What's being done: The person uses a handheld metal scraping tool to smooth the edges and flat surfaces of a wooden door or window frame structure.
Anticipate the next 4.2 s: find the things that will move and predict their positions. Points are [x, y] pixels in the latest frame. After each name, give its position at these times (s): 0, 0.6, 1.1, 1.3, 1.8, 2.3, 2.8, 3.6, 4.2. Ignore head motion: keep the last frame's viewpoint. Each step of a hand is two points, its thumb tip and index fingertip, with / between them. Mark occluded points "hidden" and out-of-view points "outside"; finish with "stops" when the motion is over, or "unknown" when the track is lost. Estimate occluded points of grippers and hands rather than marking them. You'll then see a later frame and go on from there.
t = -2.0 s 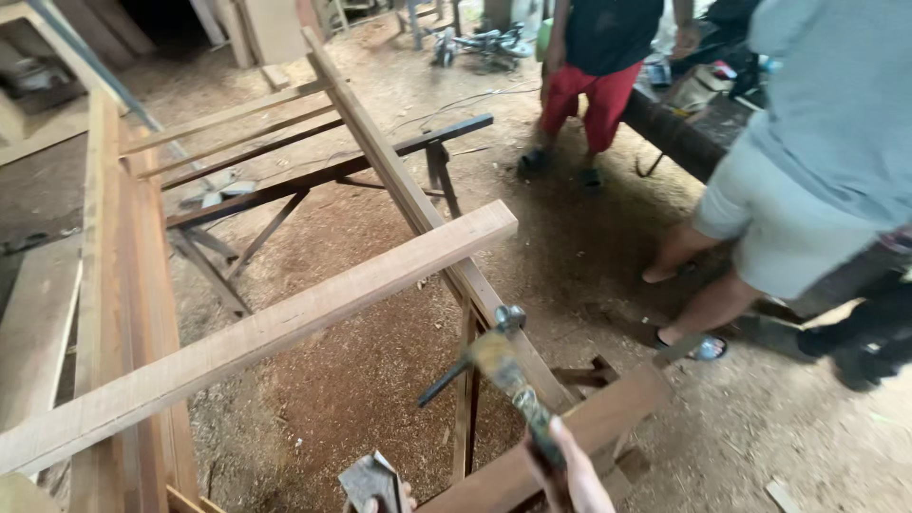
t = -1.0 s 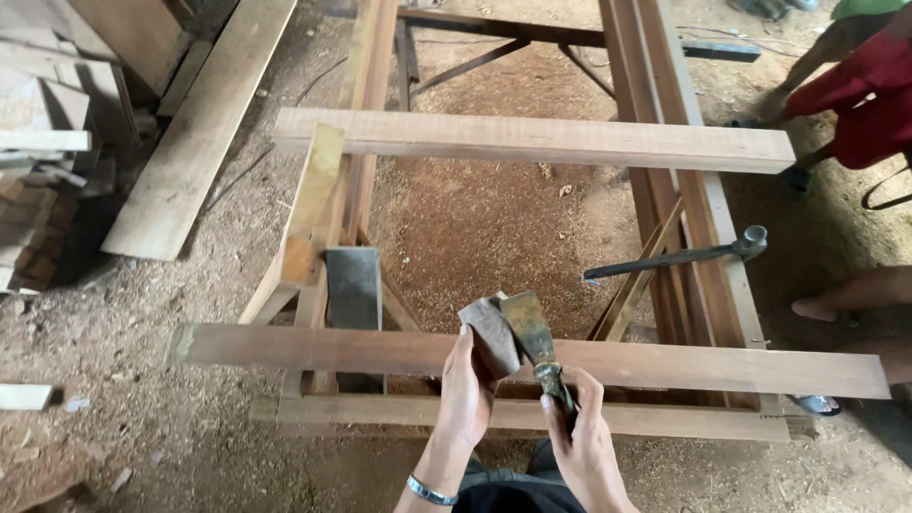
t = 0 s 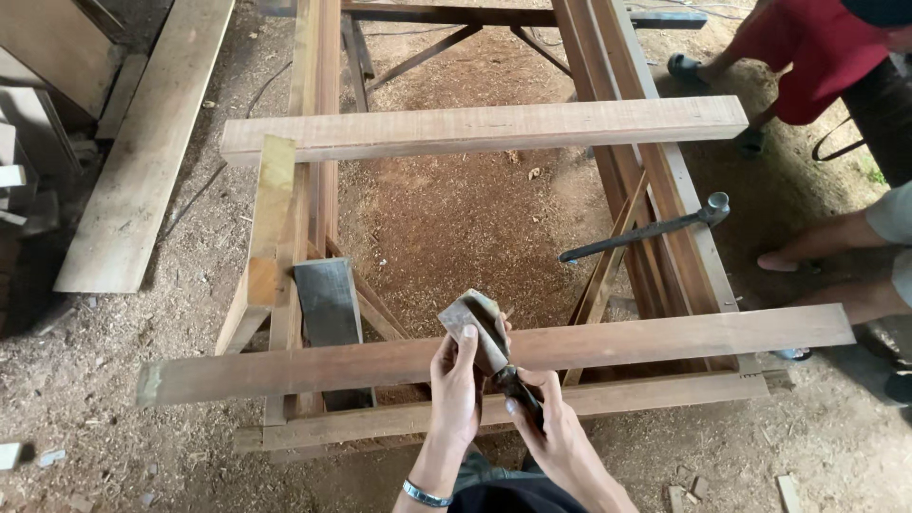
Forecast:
metal scraper with dark green-yellow handle: [506, 375] [505, 384] [523, 394] [523, 387] [533, 397] [543, 419] [528, 430] [503, 441] [510, 439]
folded piece of sandpaper: [473, 328] [504, 336] [519, 343] [527, 343] [520, 361] [542, 370] [526, 371] [504, 373] [514, 375]
left hand: [467, 324]/[487, 311] [505, 349]/[510, 341] [513, 354]/[515, 342] [518, 361]/[518, 348] [521, 368]/[526, 354] [524, 375]/[528, 368] [537, 387]/[535, 380] [491, 360]/[524, 357] [498, 371]/[515, 366]
right hand: [513, 407]/[525, 378] [515, 371]/[522, 361] [523, 374]/[543, 363] [529, 370]/[540, 344] [541, 369]/[544, 384] [550, 394]/[561, 384] [541, 377]/[546, 370] [534, 391]/[533, 377] [542, 379]/[550, 361]

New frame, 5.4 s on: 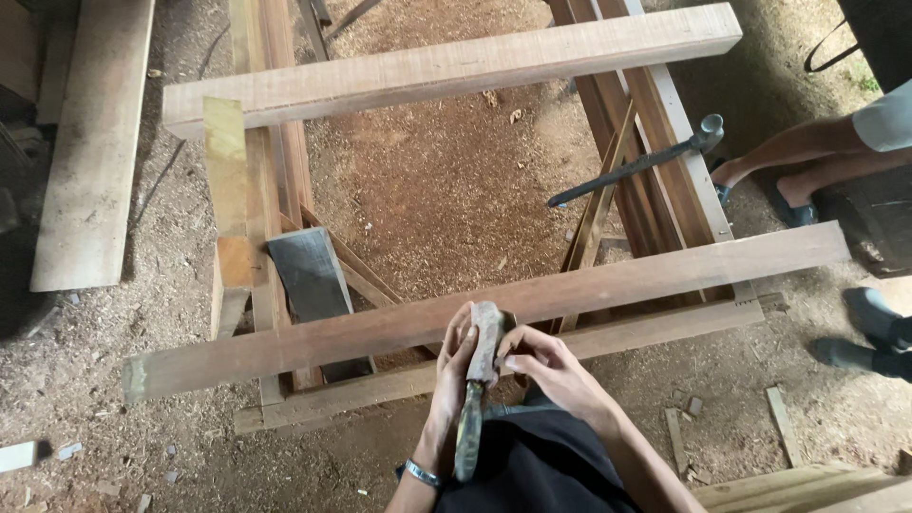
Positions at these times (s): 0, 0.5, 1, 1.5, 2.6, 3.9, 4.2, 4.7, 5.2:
metal scraper with dark green-yellow handle: [473, 395] [471, 393] [491, 393] [483, 395] [486, 406] [505, 332] [573, 329] [667, 280] [806, 244]
folded piece of sandpaper: [486, 339] [489, 338] [486, 341] [473, 344] [477, 355] [492, 283] [557, 291] [650, 254] [795, 219]
left hand: [467, 328]/[468, 302] [477, 328]/[471, 296] [469, 337]/[452, 311] [462, 345]/[443, 321] [489, 360]/[489, 347] [495, 296]/[499, 287] [549, 282]/[537, 274] [571, 298]/[530, 251] [568, 300]/[531, 255]
right hand: [505, 361]/[499, 357] [505, 371]/[501, 367] [508, 352]/[508, 342] [501, 373]/[501, 356] [490, 377]/[507, 369] [511, 363]/[526, 302] [596, 361]/[581, 307] [677, 285]/[673, 260] [797, 241]/[795, 210]

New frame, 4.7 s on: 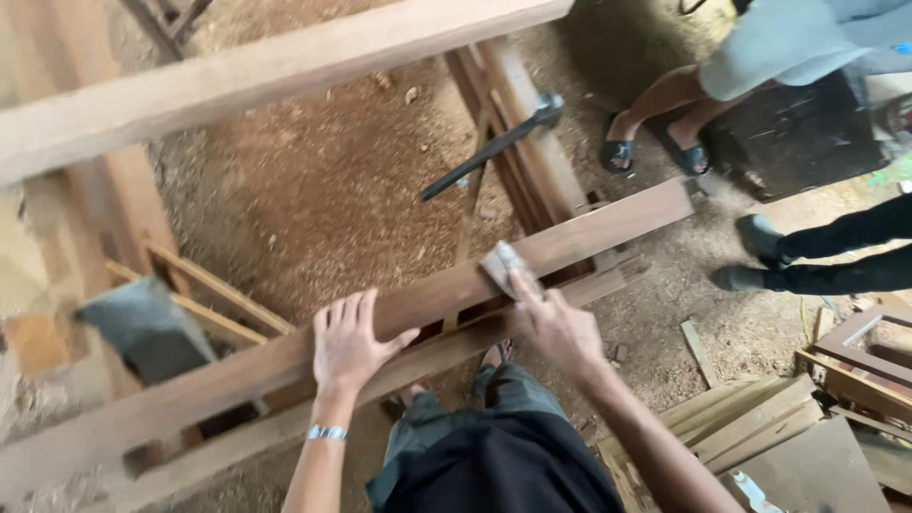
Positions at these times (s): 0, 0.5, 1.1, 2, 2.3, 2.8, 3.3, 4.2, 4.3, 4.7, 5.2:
metal scraper with dark green-yellow handle: [526, 294] [648, 241] [648, 255] [662, 236] [598, 270] [666, 228] [598, 258] [617, 245] [629, 254] [641, 236] [633, 240]
folded piece of sandpaper: [506, 268] [635, 215] [643, 228] [657, 211] [578, 246] [663, 201] [576, 235] [602, 221] [611, 232] [636, 210] [628, 215]
left hand: [416, 338]/[369, 289] [417, 337]/[372, 293] [414, 343]/[368, 299] [410, 341]/[367, 297] [408, 337]/[365, 293] [412, 329]/[371, 288] [412, 333]/[370, 290] [409, 336]/[366, 294] [407, 334]/[366, 294] [429, 334]/[384, 290] [524, 288]/[487, 241]
right hand: [534, 299]/[531, 269] [639, 239]/[636, 205] [632, 265]/[626, 256] [657, 249]/[644, 231] [606, 264]/[604, 237] [649, 242]/[646, 232] [623, 245]/[613, 248] [634, 245]/[623, 235] [646, 243]/[635, 220] [632, 248]/[631, 228] [630, 254]/[629, 226]

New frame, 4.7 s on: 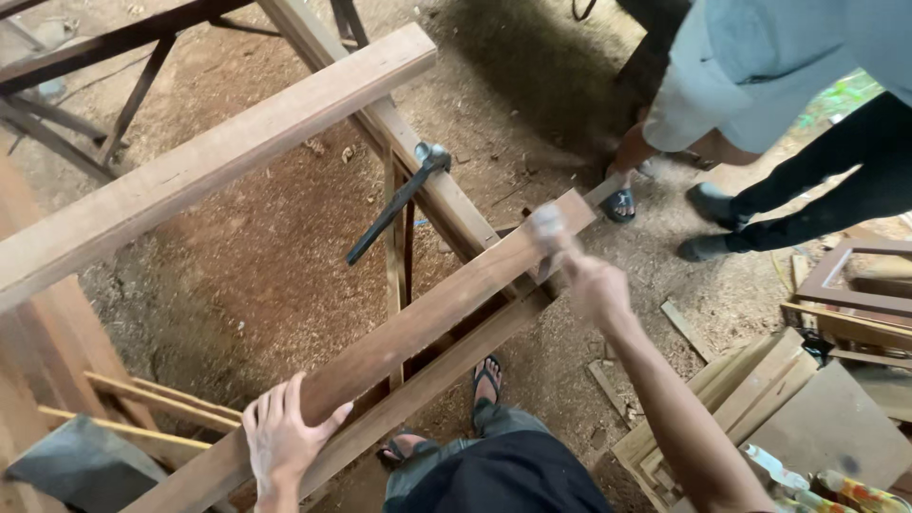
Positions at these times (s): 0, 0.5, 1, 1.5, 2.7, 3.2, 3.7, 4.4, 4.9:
metal scraper with dark green-yellow handle: [561, 249] [553, 256] [522, 293] [553, 250] [565, 261] [590, 229] [535, 252] [583, 236] [600, 246]
folded piece of sandpaper: [549, 225] [541, 232] [498, 273] [537, 229] [546, 241] [580, 205] [515, 231] [569, 210] [583, 215]
left hand: [362, 408]/[308, 372] [448, 335]/[400, 298] [455, 329]/[413, 293] [453, 327]/[411, 291] [454, 337]/[411, 297] [450, 334]/[410, 296] [447, 333]/[405, 293] stops
right hand: [554, 265]/[551, 243] [553, 271]/[545, 243] [544, 276]/[529, 248] [547, 265]/[539, 237] [564, 270]/[553, 244] [576, 253]/[568, 244] [555, 240]/[551, 230] [584, 219]/[583, 198] [598, 225]/[591, 244]

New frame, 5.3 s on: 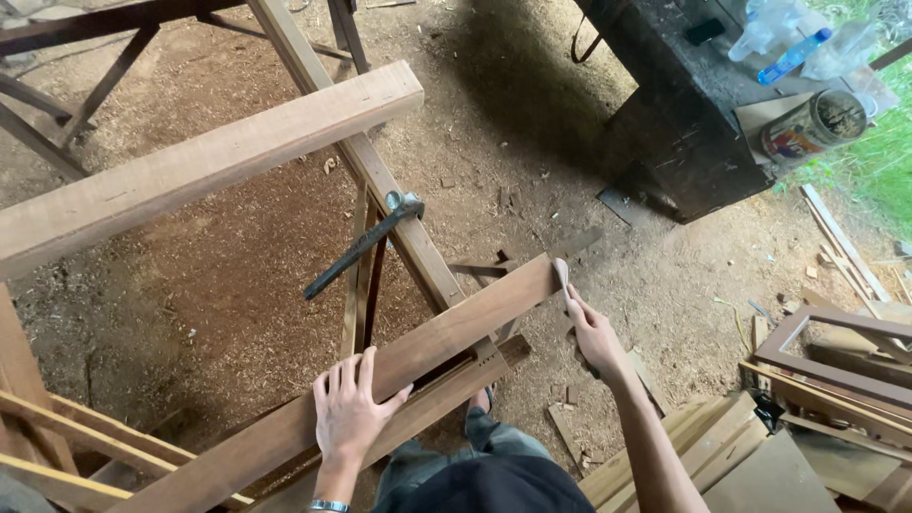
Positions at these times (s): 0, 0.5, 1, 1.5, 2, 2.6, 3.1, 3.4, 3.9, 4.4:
metal scraper with dark green-yellow handle: [573, 311] [563, 296] [568, 290] [510, 302] [483, 344] [546, 297] [561, 298] [471, 346] [490, 327] [487, 342]
folded piece of sandpaper: [561, 278] [554, 269] [561, 263] [500, 275] [469, 318] [536, 271] [555, 271] [449, 324] [475, 302] [473, 317]
right hand: [571, 293]/[565, 290] [563, 286]/[562, 273] [546, 316]/[550, 285] [514, 316]/[509, 281] [497, 337]/[496, 300] [531, 315]/[536, 312] [540, 312]/[544, 283] [482, 351]/[470, 330] [494, 343]/[485, 320] [478, 358]/[477, 329]

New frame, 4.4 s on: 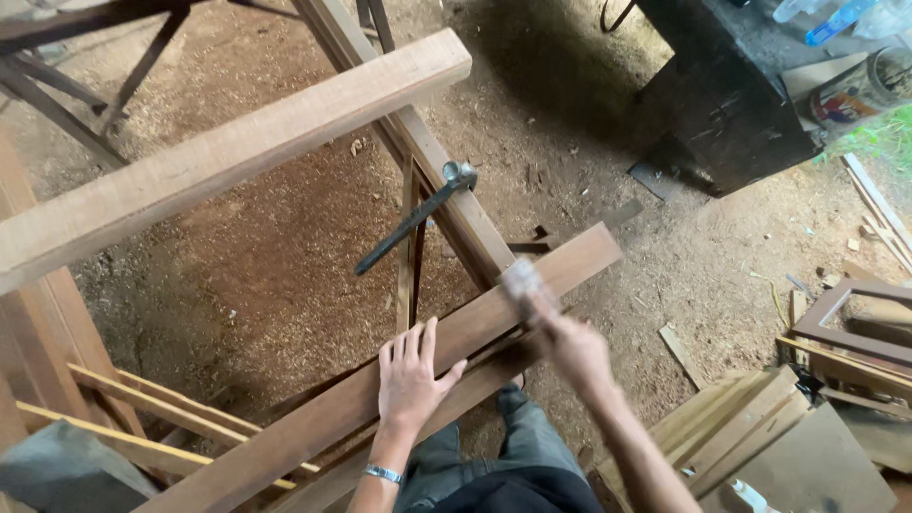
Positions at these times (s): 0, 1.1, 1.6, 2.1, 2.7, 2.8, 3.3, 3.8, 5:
metal scraper with dark green-yellow handle: [537, 306] [563, 339] [531, 334] [482, 342] [460, 374] [527, 324] [575, 316] [535, 320] [503, 322]
folded piece of sandpaper: [522, 282] [555, 313] [516, 306] [464, 311] [435, 350] [514, 297] [571, 280] [529, 287] [486, 294]
left hand: [459, 361]/[426, 315] [406, 424]/[357, 389] [405, 421]/[355, 390] [357, 446]/[304, 405] [336, 451]/[284, 408] stops
right hand: [529, 323]/[527, 294] [548, 354]/[545, 320] [523, 350]/[519, 319] [480, 355]/[472, 324] [468, 372]/[464, 340] [512, 349]/[523, 315] [546, 323]/[548, 296] [517, 335]/[521, 296] [502, 339]/[500, 311]

